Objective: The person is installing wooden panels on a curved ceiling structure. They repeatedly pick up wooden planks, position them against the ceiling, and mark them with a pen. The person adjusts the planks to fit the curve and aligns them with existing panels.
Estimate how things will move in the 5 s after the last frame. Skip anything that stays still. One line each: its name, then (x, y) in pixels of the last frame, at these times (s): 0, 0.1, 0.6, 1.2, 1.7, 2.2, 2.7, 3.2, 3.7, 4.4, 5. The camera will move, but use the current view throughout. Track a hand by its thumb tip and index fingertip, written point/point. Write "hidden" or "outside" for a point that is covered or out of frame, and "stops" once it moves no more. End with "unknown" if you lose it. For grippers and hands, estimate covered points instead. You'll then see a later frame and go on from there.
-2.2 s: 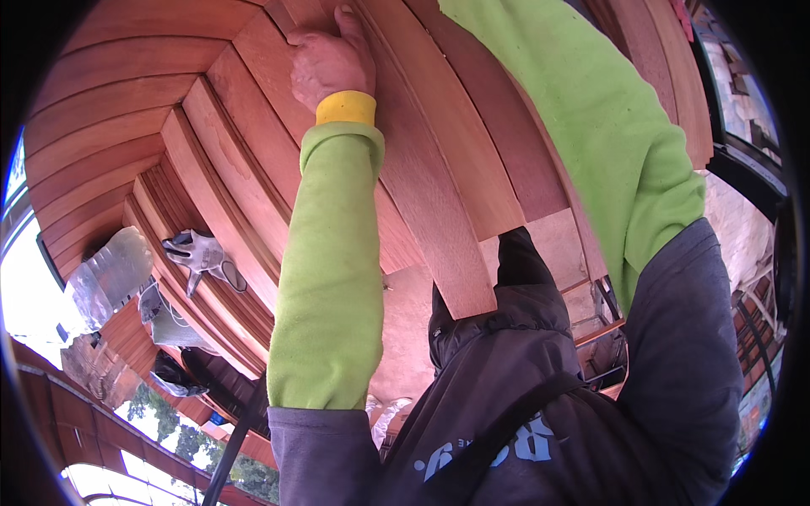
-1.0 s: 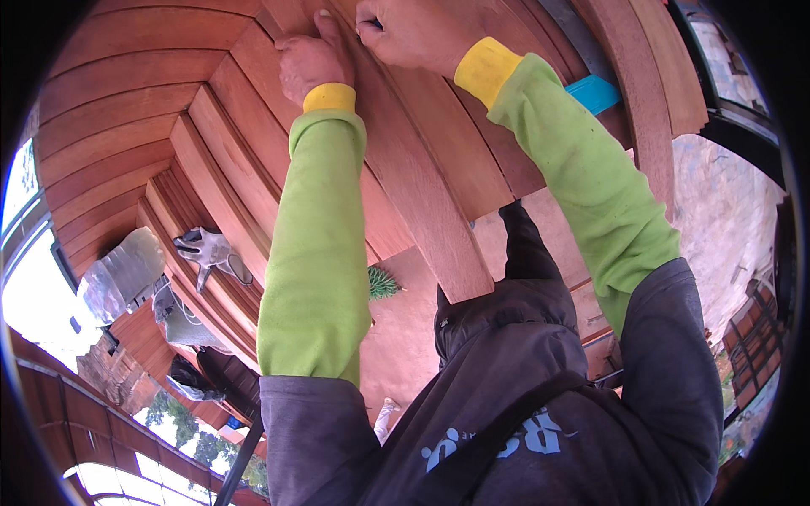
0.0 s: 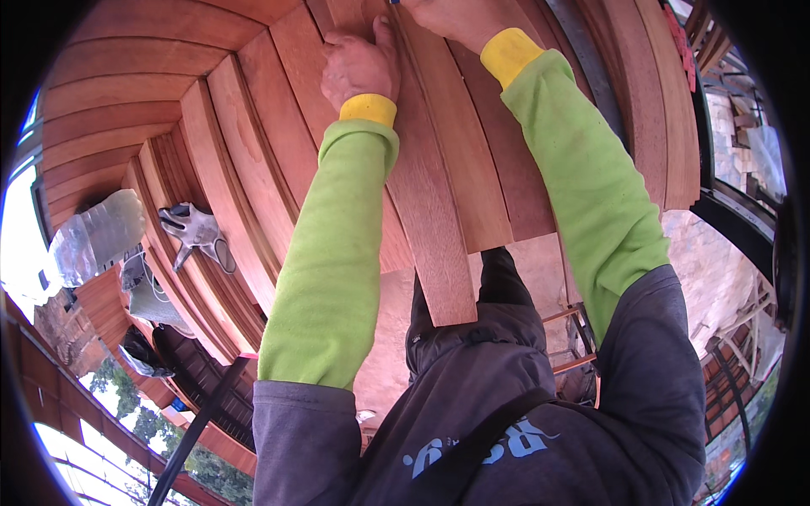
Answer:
blue pencil: (395, 3) (413, 32) (497, 238) hidden hidden (519, 264) (521, 262) (549, 340) (517, 341) (400, 363) (230, 230)
long reddish wooden plank: (418, 171) (418, 171) (418, 171) (418, 171) (418, 171) (418, 171) (385, 203) (385, 210) (362, 215) stops
light wooden plank: hidden hidden hidden hidden hidden hidden (422, 161) (456, 350) (422, 317) (212, 341) (228, 351)
left hand: (386, 21)/(339, 46) (390, 21)/(343, 44) (388, 21)/(343, 45) (395, 19)/(348, 47) (383, 20)/(337, 48) (384, 42)/(322, 60) (343, 92)/(291, 110) (319, 141)/(309, 135) (418, 260)/(450, 234) (315, 352)/(284, 335) (316, 376)/(285, 368)
right hand: outside outside (490, 233)/(490, 228) outside outside/(419, 2) (520, 277)/(514, 262) (498, 265)/(496, 267) (532, 352)/(518, 332) (493, 352)/(492, 345) (387, 368)/(380, 350) (239, 238)/(221, 220)

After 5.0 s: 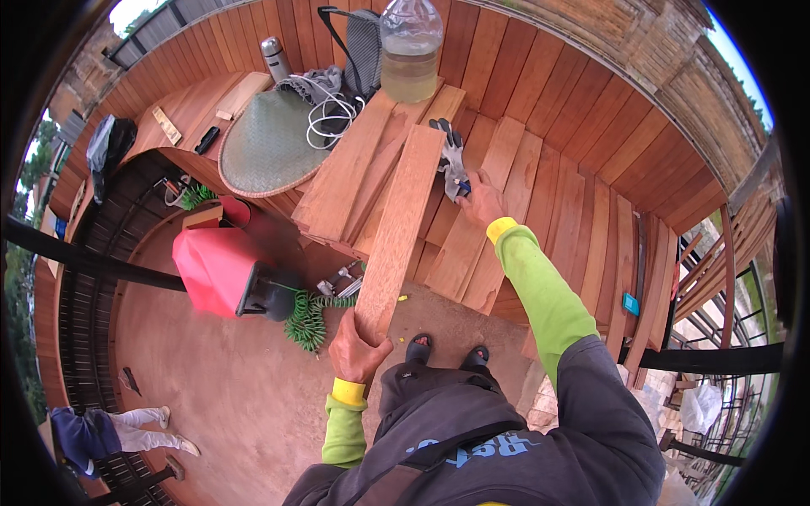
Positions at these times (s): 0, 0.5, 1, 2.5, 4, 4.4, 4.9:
blue pencil: (463, 187) (589, 177) (642, 279) (449, 281) (546, 328) stops
long reddish wooden plank: (568, 247) (568, 247) (568, 247) (568, 247) (549, 262) stops
light wooden plank: (399, 228) (409, 192) (413, 168) stops
light wooden plank: (478, 209) (478, 209) (478, 209) (478, 209) (486, 196) (483, 203) (498, 210)
grey and white work glove: (451, 158) (533, 179) (600, 263) (345, 160) stops
left hand: (385, 339)/(353, 308) (390, 279)/(361, 251) (408, 225)/(395, 201) (398, 297)/(397, 292) (455, 275)/(426, 245) (465, 247)/(439, 256) (474, 248)/(461, 266)
right hand: (462, 197)/(468, 177) (573, 165)/(567, 164) (629, 259)/(625, 259) (439, 278)/(443, 267) (541, 322)/(532, 336) (550, 324)/(541, 338) (549, 326)/(541, 334)

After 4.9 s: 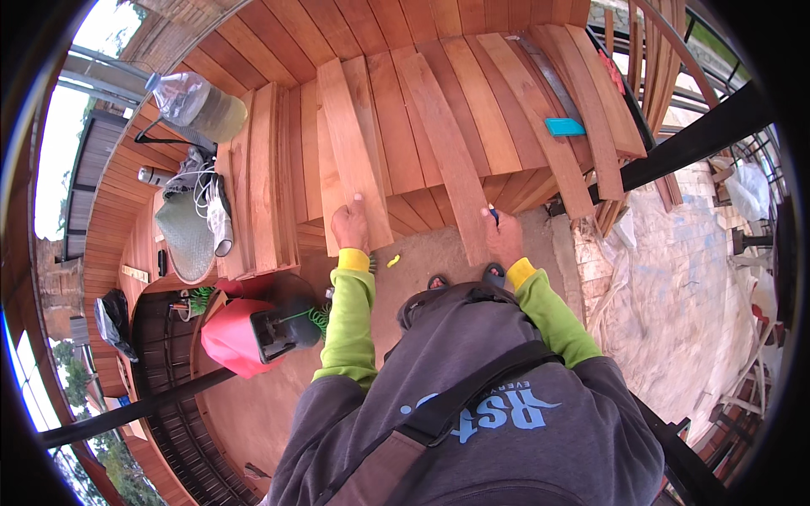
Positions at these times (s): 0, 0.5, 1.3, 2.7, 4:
blue pencil: (494, 215) (540, 249) (553, 247) (504, 212) (487, 220)
long reddish wooden plank: (448, 149) (510, 159) (527, 160) (471, 122) (468, 120)
light wooden plank: (351, 149) (455, 138) (457, 132) hidden hidden
left hand: (356, 194)/(360, 216) (451, 190)/(448, 206) (470, 232)/(456, 215) (452, 133)/(457, 144) (441, 136)/(446, 144)
right hand: (483, 210)/(488, 221) (530, 239)/(532, 255) (543, 237)/(543, 258) (494, 206)/(491, 215) (477, 214)/(472, 224)

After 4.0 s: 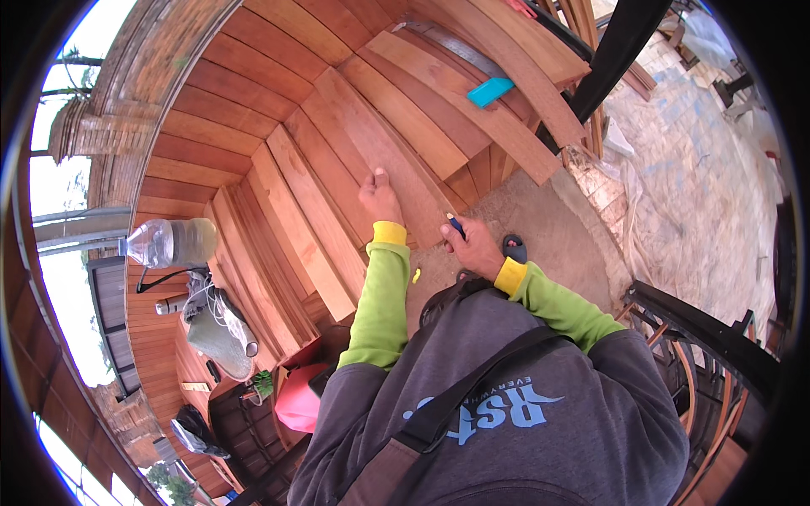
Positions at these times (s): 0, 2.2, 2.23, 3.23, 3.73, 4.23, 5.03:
blue pencil: (456, 226) (492, 218) (492, 218) (462, 221) (462, 224) (476, 235) (391, 102)
long reddish wooden plank: (383, 149) (395, 163) (395, 163) (383, 150) (387, 156) (387, 152) (393, 163)
left hand: (378, 167)/(388, 171) (443, 243)/(417, 200) (443, 243)/(417, 200) (444, 242)/(416, 199) (396, 137)/(361, 123) (364, 100)/(336, 90) (362, 90)/(337, 85)
right hand: (443, 227)/(445, 236) (481, 215)/(479, 228) (481, 215)/(479, 228) (450, 224)/(459, 229) (451, 228)/(459, 235) (464, 234)/(471, 238) (381, 100)/(388, 109)

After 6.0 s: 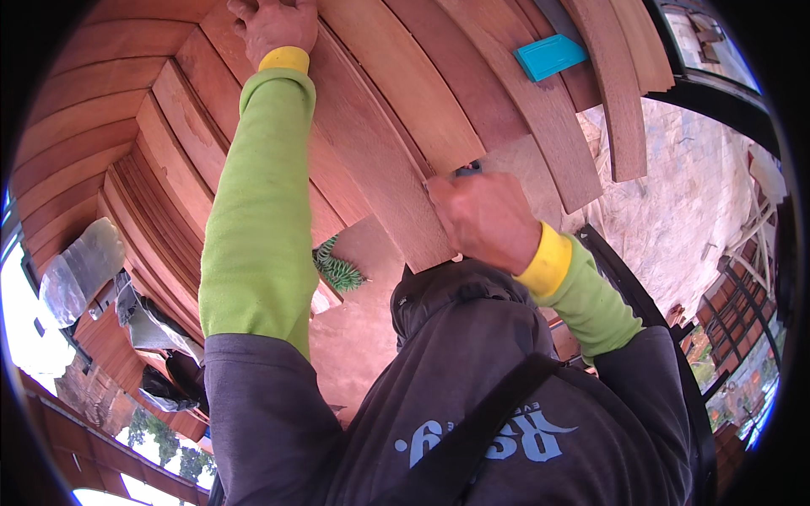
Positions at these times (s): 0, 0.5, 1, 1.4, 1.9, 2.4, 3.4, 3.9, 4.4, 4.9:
blue pencil: (398, 116) (449, 198) (452, 219) (454, 235) (418, 172) (378, 108) (308, 2) outside outside outside
left hand: outside outside outside outside outside outside outside outside outside outside/(217, 21)
right hand: (448, 211)/(453, 206) (465, 210)/(461, 192) (445, 216)/(447, 207) (477, 260)/(471, 240) (344, 63)/(345, 55) (387, 124)/(383, 107) (314, 16)/(324, 18) outside outside outside

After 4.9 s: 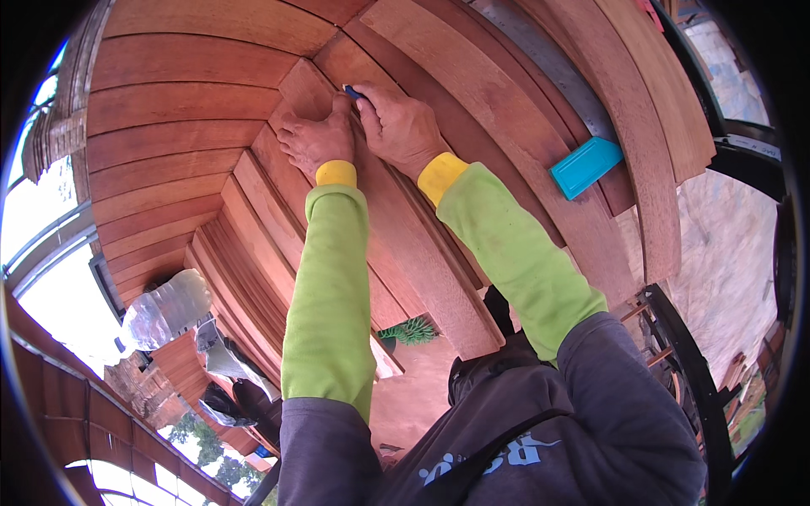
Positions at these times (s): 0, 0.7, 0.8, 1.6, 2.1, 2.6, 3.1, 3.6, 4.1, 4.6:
blue pencil: (354, 94) (351, 97) (351, 100) (451, 247) (484, 304) (425, 212) (408, 183) (391, 156) (489, 270) (555, 364)
left hand: (343, 97)/(286, 119) (319, 82)/(291, 115) (319, 82)/(295, 115) (318, 73)/(293, 105) (311, 71)/(280, 103) (320, 77)/(291, 108) (323, 79)/(297, 108) (323, 76)/(295, 107) (319, 69)/(291, 102) (313, 65)/(278, 104)
right hand: (362, 102)/(359, 88) (359, 104)/(355, 92) (359, 104)/(358, 97) (467, 257)/(468, 251) (503, 318)/(496, 303) (443, 231)/(441, 220) (329, 69)/(343, 68) (404, 160)/(408, 159) (388, 129)/(394, 127) (554, 374)/(554, 355)

